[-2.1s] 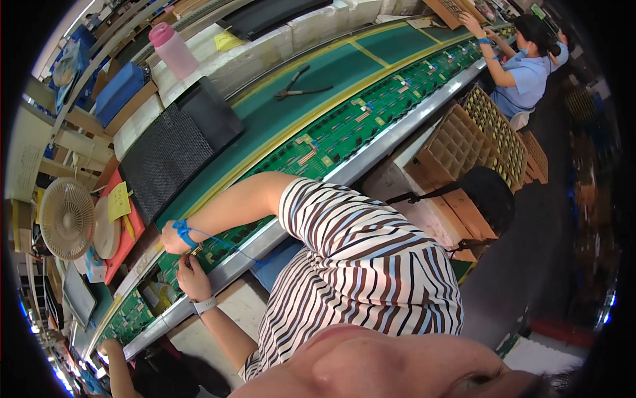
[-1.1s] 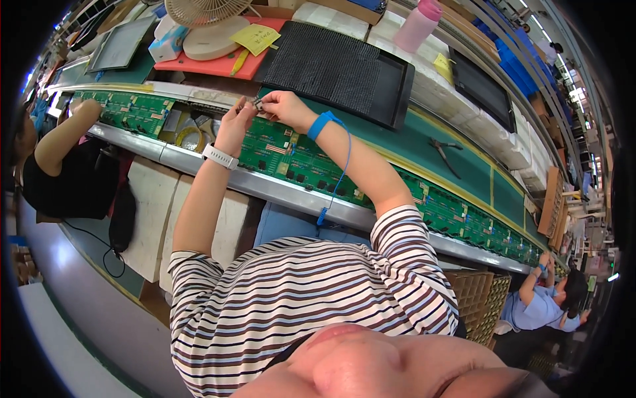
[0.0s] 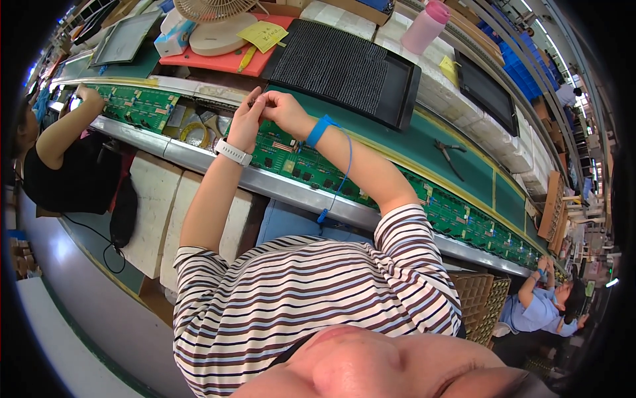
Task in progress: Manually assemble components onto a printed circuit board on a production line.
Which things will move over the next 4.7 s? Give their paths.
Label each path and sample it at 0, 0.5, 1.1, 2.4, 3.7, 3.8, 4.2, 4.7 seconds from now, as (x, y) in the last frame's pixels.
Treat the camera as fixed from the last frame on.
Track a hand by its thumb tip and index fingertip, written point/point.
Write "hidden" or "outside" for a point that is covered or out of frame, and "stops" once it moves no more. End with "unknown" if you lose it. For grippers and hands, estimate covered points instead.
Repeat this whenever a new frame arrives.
left hand: (260, 97)/(258, 89) (226, 135)/(206, 116) (228, 142)/(210, 127) (335, 213)/(339, 182) unknown
right hand: (255, 109)/(256, 104) (269, 110)/(265, 109) (269, 111)/(266, 111) (432, 222)/(440, 216) (432, 221)/(439, 218) (433, 221)/(439, 218) (434, 224)/(438, 219) (442, 224)/(444, 219)

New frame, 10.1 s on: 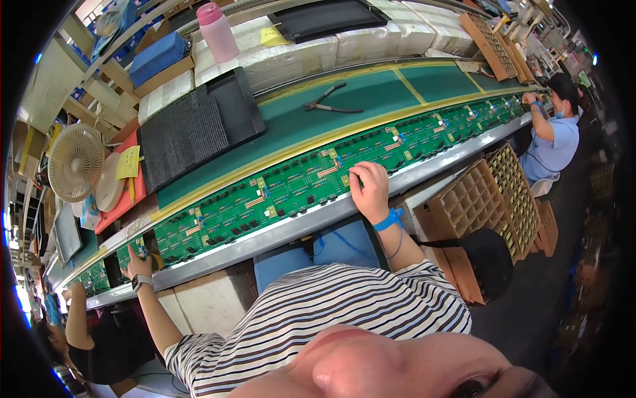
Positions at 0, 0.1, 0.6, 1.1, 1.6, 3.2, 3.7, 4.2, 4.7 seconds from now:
stack of small black components: hidden hidden hidden hidden hidden (223, 96) (223, 100) (214, 87) (191, 167)
green circuit board: (131, 253) (134, 251) (141, 253) (154, 244) (169, 236) (199, 231) stops
green circuit board: (202, 223) (202, 223) (202, 223) (202, 223) (202, 223) (307, 172) stops
left hand: (148, 256)/(127, 241) (151, 250)/(131, 239) (152, 237)/(139, 238) (140, 235)/(140, 248) (159, 230)/(160, 241) (194, 230)/(184, 234) (194, 229)/(184, 233) (193, 232)/(181, 231) (190, 221)/(168, 209)
right hand: (354, 175)/(355, 170) (354, 174)/(355, 170) (356, 174)/(356, 170) (349, 174)/(351, 170) (353, 174)/(353, 170) (218, 106)/(212, 91) (226, 108)/(210, 94) (212, 100)/(201, 76) (197, 183)/(174, 147)

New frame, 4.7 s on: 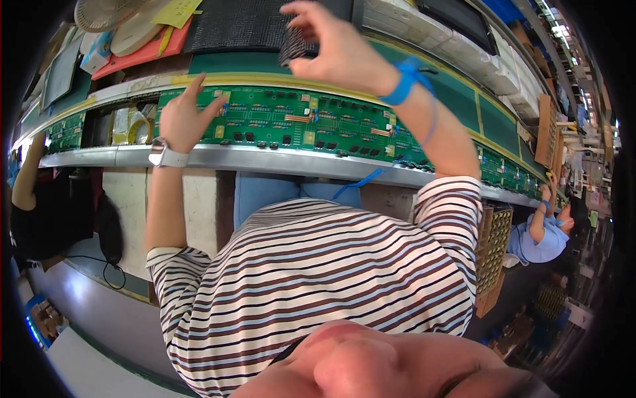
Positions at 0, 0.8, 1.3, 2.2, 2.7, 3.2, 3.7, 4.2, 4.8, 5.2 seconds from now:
stack of small black components: (295, 45) (222, 80) (223, 78) (202, 111) (198, 114) (222, 111) (228, 90) stops
green circuit board: (227, 115) (227, 115) (227, 115) (227, 115) (226, 118) (252, 118) stops
small black component: hidden hidden (245, 76) (260, 89) hidden hidden hidden hidden hidden hidden
small black component: hidden hidden hidden hidden hidden hidden (250, 83) (276, 91) hidden hidden
left hand: (226, 102)/(204, 78) (236, 79)/(238, 73) (236, 77)/(238, 73) (213, 108)/(205, 102) (210, 111)/(201, 107) (233, 110)/(225, 105) (243, 87)/(246, 86) (234, 88)/(236, 85) (233, 89)/(236, 86) (238, 89)/(240, 88)
right hand: (292, 66)/(289, 13) (239, 91)/(235, 66) (243, 85)/(242, 75) (263, 84)/(256, 84) (257, 92)/(258, 92) (282, 96)/(282, 94) (253, 88)/(254, 82) (278, 84)/(271, 85) stops

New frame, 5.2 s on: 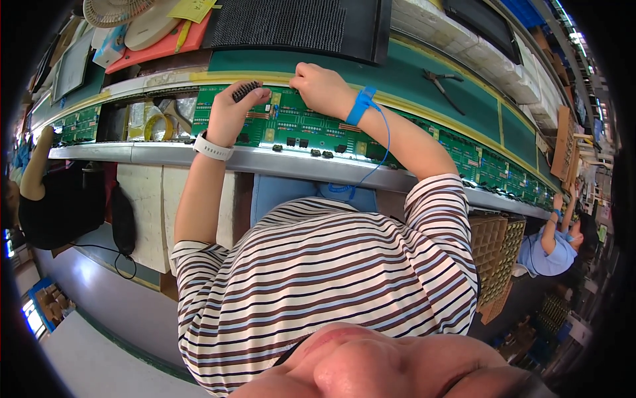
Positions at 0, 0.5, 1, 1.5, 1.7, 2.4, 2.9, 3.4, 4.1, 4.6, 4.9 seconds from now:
stack of small black components: (245, 91) (255, 88) (226, 92) (219, 99) (228, 95) (213, 92) (211, 91) (211, 89) (219, 85) (209, 87) (208, 87)
small black component: hidden hidden hidden hidden hidden hidden hidden hidden (234, 75) (253, 83) (250, 85)
left hand: (260, 89)/(262, 87) (268, 87)/(272, 85) (242, 89)/(242, 85) (234, 96)/(234, 93) (243, 91)/(246, 89) (228, 86)/(233, 83) (221, 88)/(227, 81) (221, 85)/(226, 79) (229, 83)/(233, 77) (223, 83)/(223, 77) (221, 83)/(222, 77)
right hand: (301, 87)/(294, 86) (274, 96)/(274, 84) (288, 77)/(282, 78) (290, 88)/(284, 86) (275, 93)/(271, 86) (259, 75)/(253, 76) (261, 84)/(255, 83) (259, 86)/(255, 84) (235, 81)/(234, 79) (254, 80)/(247, 79) (253, 81)/(247, 81)

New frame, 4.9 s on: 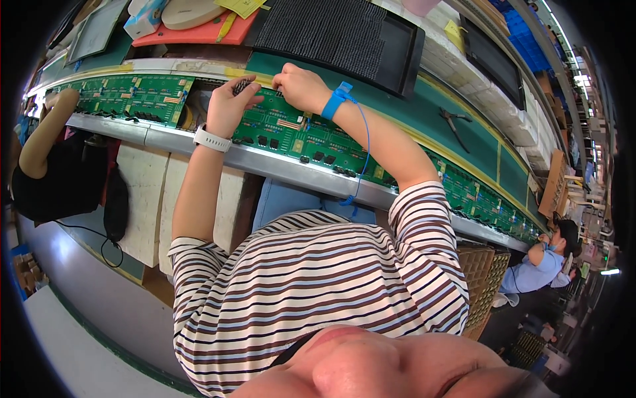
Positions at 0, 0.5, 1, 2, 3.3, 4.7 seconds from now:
stack of small black components: (240, 86) (247, 81) (231, 82) (230, 83) (224, 83) (218, 79)
left hand: (256, 85)/(255, 79) (258, 79)/(264, 77) (244, 81)/(248, 79) (245, 83)/(245, 74) (239, 81)/(237, 73) (231, 76)/(231, 70)
right hand: (283, 90)/(276, 88) (260, 88)/(259, 80) (274, 83)/(267, 82) (273, 86)/(271, 85) (266, 83)/(260, 82) (254, 79)/(250, 80)

